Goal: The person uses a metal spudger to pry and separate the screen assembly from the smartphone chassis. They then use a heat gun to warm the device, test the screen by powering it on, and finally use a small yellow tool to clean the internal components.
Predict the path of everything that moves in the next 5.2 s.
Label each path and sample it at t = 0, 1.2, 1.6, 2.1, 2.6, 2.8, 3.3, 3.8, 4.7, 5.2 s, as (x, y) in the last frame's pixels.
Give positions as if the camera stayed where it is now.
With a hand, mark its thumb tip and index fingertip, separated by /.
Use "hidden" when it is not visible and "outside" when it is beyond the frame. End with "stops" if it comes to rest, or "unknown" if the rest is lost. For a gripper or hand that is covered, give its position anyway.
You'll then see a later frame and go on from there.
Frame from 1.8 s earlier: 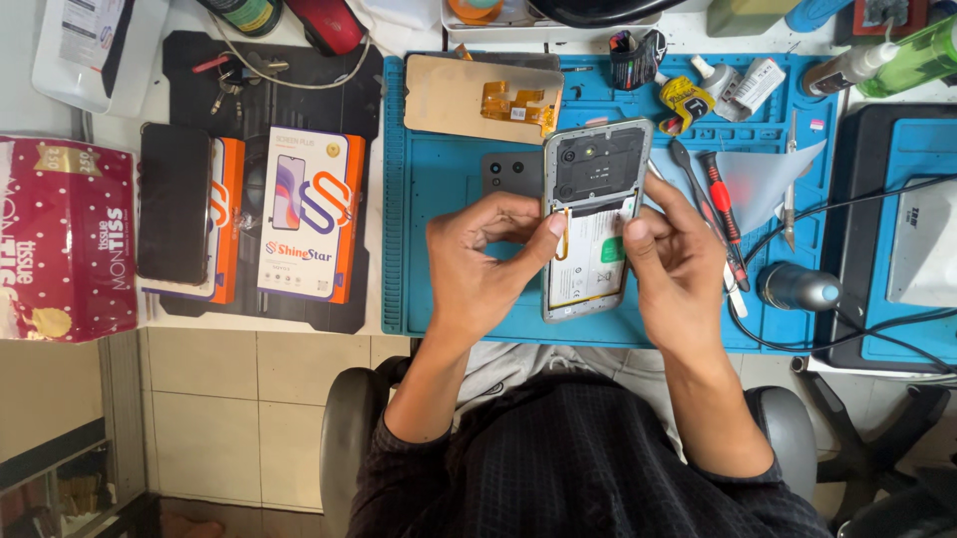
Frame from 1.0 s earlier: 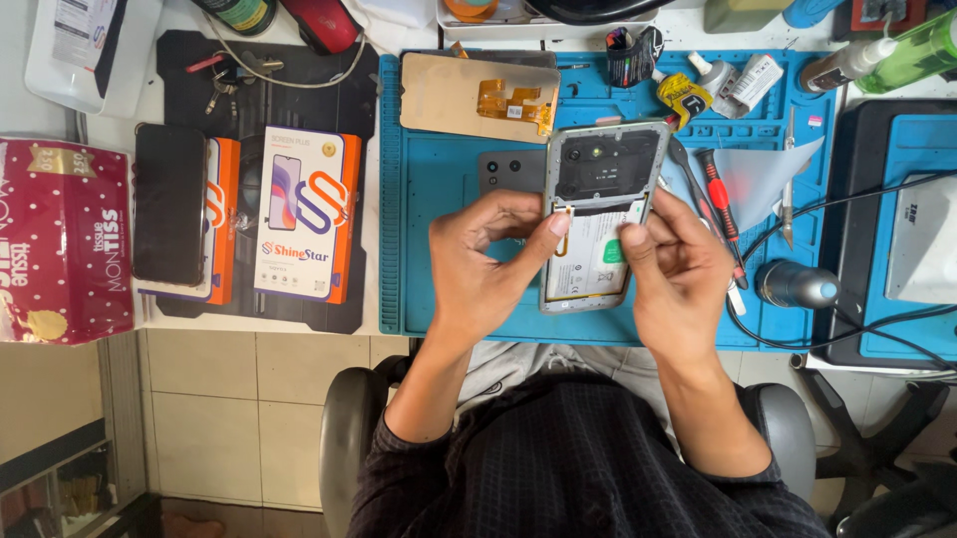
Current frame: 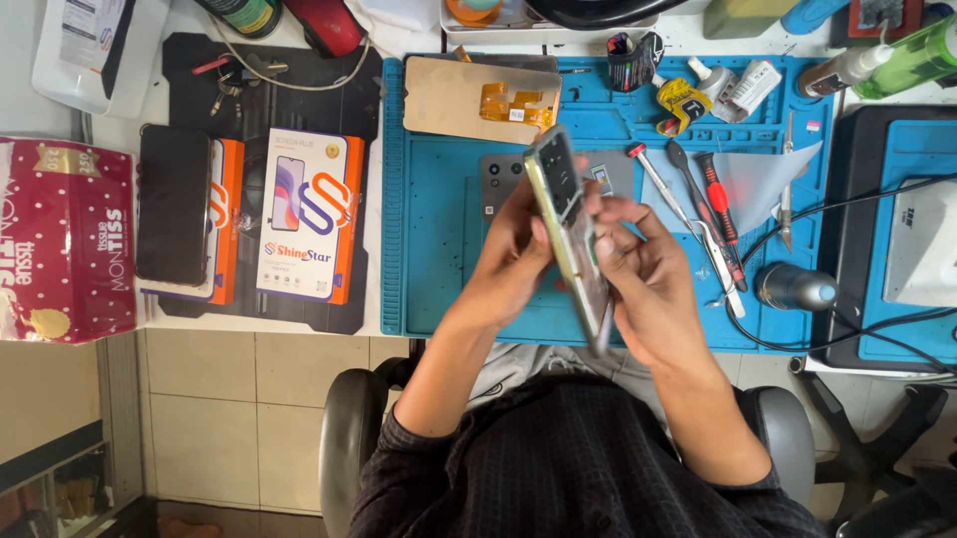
smartphone with exposed back: (571, 239) (620, 234) (629, 235) (624, 243) (596, 222) (596, 222) (621, 218) (643, 205) (637, 180) (660, 175)
left hand: (537, 227)/(576, 170) (594, 260)/(564, 179) (615, 281)/(570, 172) (589, 267)/(557, 175) (543, 213)/(555, 158) (567, 219)/(565, 181) (593, 234)/(589, 221) (602, 219)/(593, 207) (562, 210)/(554, 205) (465, 176)/(481, 195)
right hand: (603, 247)/(599, 221) (693, 237)/(600, 218) (692, 239)/(596, 210) (688, 253)/(601, 226) (638, 261)/(635, 179) (628, 267)/(644, 173) (662, 279)/(665, 167) (696, 247)/(645, 171) (704, 202)/(616, 168) (728, 195)/(615, 174)

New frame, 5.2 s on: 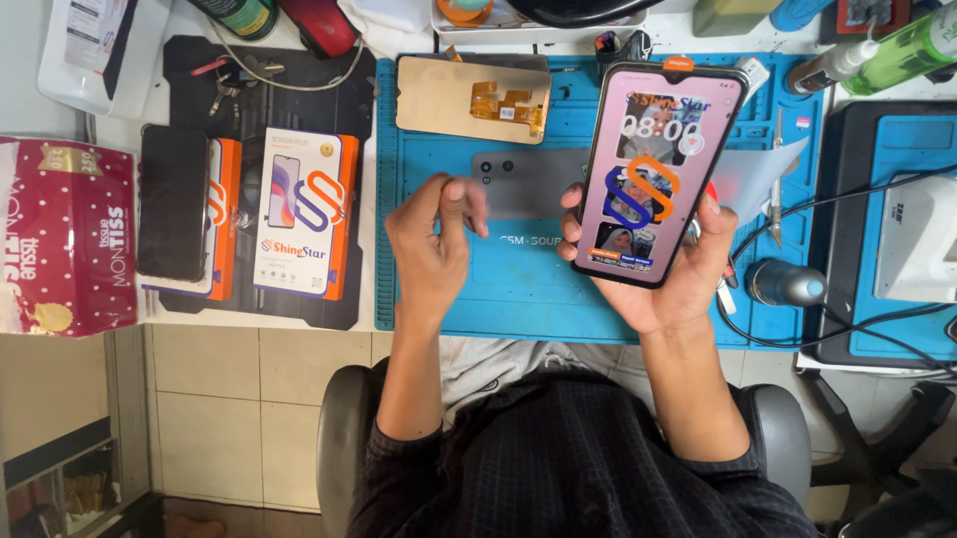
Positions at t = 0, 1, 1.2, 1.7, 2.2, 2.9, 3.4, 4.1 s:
smartphone with exposed back: (652, 173) (617, 187) (615, 185) (625, 184) (629, 196) (618, 215) (621, 215) (592, 233)
left hand: (460, 175)/(476, 194) (632, 264)/(631, 243) (634, 246)/(628, 230) (613, 242)/(603, 233) (546, 211)/(531, 185) (611, 247)/(542, 129) (571, 222)/(550, 137) (510, 169)/(586, 127)
right hand: (720, 192)/(608, 172) (675, 239)/(607, 211) (673, 230)/(596, 209) (675, 224)/(621, 174) (658, 251)/(647, 151) (676, 248)/(597, 194) (691, 226)/(595, 195) (662, 231)/(544, 227)

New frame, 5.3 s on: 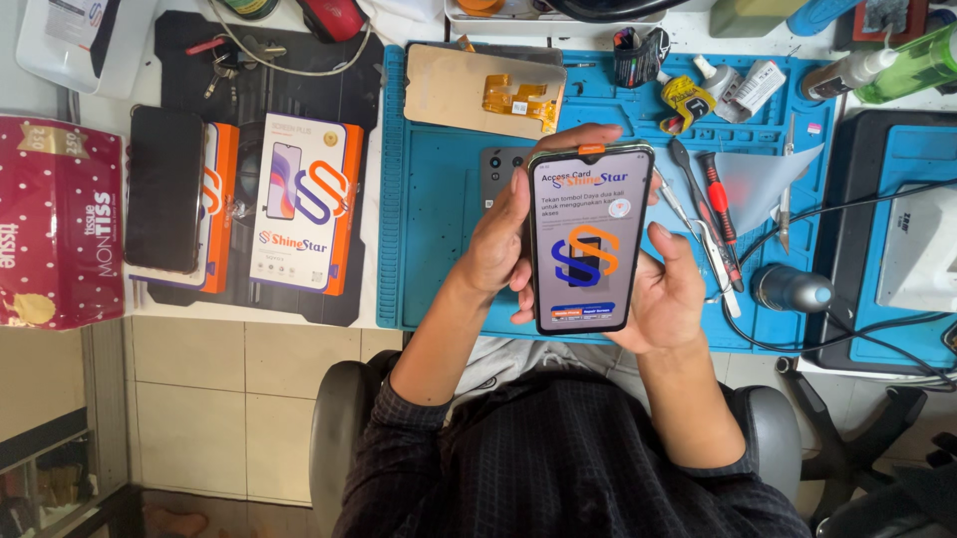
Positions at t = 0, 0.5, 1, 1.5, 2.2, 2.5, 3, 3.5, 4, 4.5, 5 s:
smartphone with exposed back: (588, 238) (591, 240) (633, 216) (646, 203) (645, 203) (645, 204) (647, 205) (648, 205) (644, 210) (640, 214) (633, 226)
left hand: (516, 172)/(604, 144) (526, 172)/(603, 156) (579, 217)/(579, 118) (612, 311)/(582, 148) (613, 313)/(580, 149) (613, 315)/(579, 152) (611, 317)/(578, 152) (616, 334)/(575, 153) (615, 324)/(576, 160) (606, 328)/(573, 162) (596, 331)/(568, 179)
right hand: (661, 226)/(556, 228) (659, 224)/(557, 219) (705, 206)/(591, 197) (727, 192)/(618, 175) (726, 193)/(621, 175) (725, 196)/(620, 178) (726, 196)/(631, 175) (724, 193)/(629, 180) (724, 200)/(644, 166) (721, 206)/(645, 165) (722, 200)/(635, 175)

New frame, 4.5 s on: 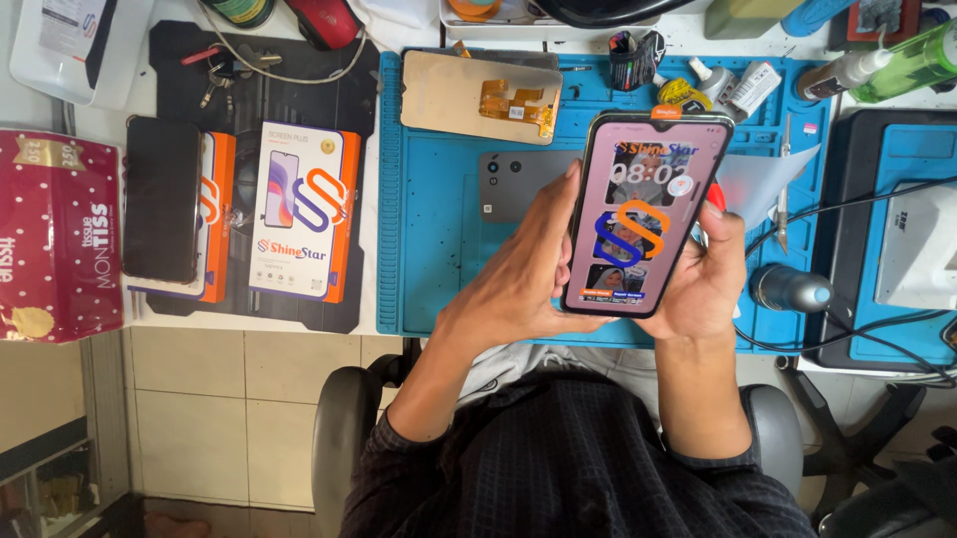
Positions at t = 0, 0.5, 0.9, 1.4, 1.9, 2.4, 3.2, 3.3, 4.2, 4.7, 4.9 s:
smartphone with exposed back: (637, 214) (630, 226) (626, 230) (628, 232) (628, 234) (628, 236) (609, 231) (609, 230) (617, 240) (574, 281) (571, 302)
left hand: (605, 329)/(570, 163) (595, 331)/(565, 180) (593, 335)/(556, 181) (593, 339)/(560, 181) (593, 339)/(560, 182) (592, 343)/(557, 184) (593, 344)/(536, 185) (593, 344)/(536, 187) (598, 365)/(543, 192) (566, 334)/(528, 201) (538, 354)/(518, 239)
right hand: (718, 205)/(642, 165) (719, 199)/(631, 175) (710, 204)/(632, 171) (713, 209)/(622, 177) (715, 210)/(623, 177) (713, 215)/(614, 186) (685, 245)/(596, 221) (684, 247)/(593, 224) (701, 255)/(618, 218) (577, 329)/(676, 240) (579, 345)/(644, 267)

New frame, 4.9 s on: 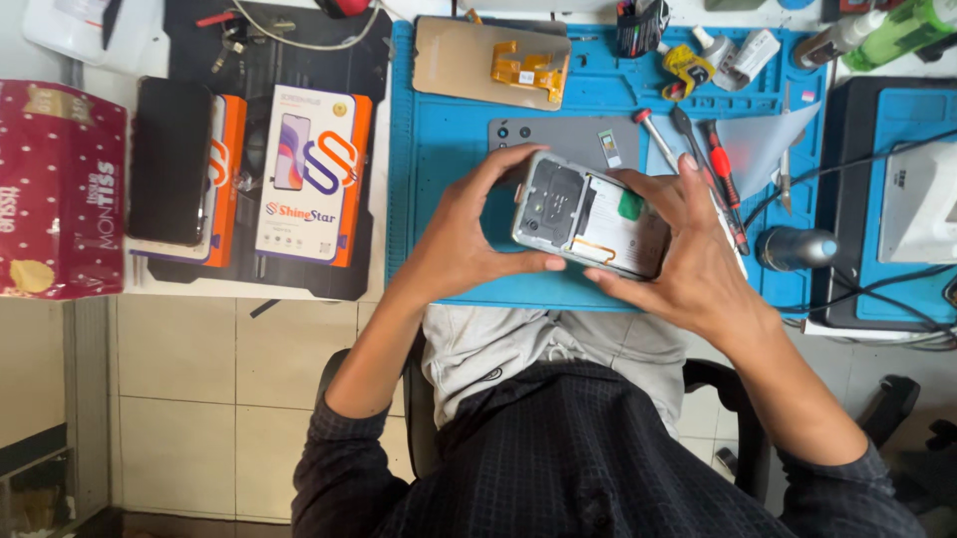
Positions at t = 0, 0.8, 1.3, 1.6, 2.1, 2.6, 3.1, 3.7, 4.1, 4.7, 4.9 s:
smartphone with exposed back: (592, 217) (565, 265) (761, 190) (735, 201) (796, 211) (812, 241) (789, 250) (757, 248) (743, 235) (640, 264) (617, 253)
left hand: (561, 268)/(540, 152) (531, 316)/(515, 214) (543, 276)/(544, 265) (540, 268)/(551, 264) (454, 224)/(453, 206) (700, 355)/(668, 260) (642, 311)/(625, 217) (613, 285)/(579, 206) (604, 271)/(567, 193) (537, 226)/(538, 182) (507, 175)/(497, 142)
right hand: (597, 276)/(666, 168) (579, 308)/(629, 200) (780, 255)/(844, 144) (771, 263)/(832, 150) (825, 280)/(910, 153) (844, 318)/outside (826, 325)/outside (784, 321)/(924, 143) (760, 311)/(902, 149) (637, 308)/(732, 177) (618, 299)/(689, 180)

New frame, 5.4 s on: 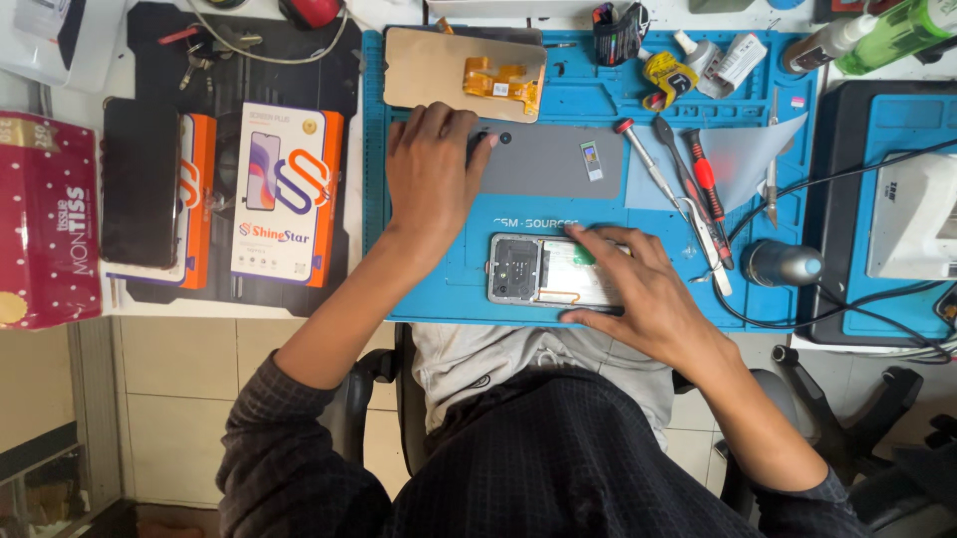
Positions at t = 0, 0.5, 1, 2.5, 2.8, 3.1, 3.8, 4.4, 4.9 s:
smartphone with exposed back: (561, 272) (555, 270) (555, 270) (555, 270) (555, 270) (555, 270) (555, 270) (555, 270) (583, 284)
grey phone back cover: (544, 161) (541, 160) (531, 167) (527, 189) (482, 201) (465, 208) (644, 289) (760, 220) (727, 219)
SIM card tray: (591, 160) (591, 162) (574, 161) (540, 131) (537, 131) (528, 149) (545, 172) stops
left hand: (491, 141)/(470, 127) (489, 125)/(465, 129) (453, 132)/(442, 138) (473, 231)/(472, 160) (418, 236)/(426, 176) (398, 225)/(399, 164) (570, 308)/(584, 240) (491, 319)/(503, 207) (522, 340)/(517, 215)
right hand: (570, 322)/(577, 227) (590, 186)/(605, 151) (581, 180)/(588, 136) (556, 146)/(545, 80) (561, 149)/(543, 82) (552, 154)/(540, 112) (732, 277)/(702, 283) (801, 260)/(783, 247) (829, 229)/(729, 204)

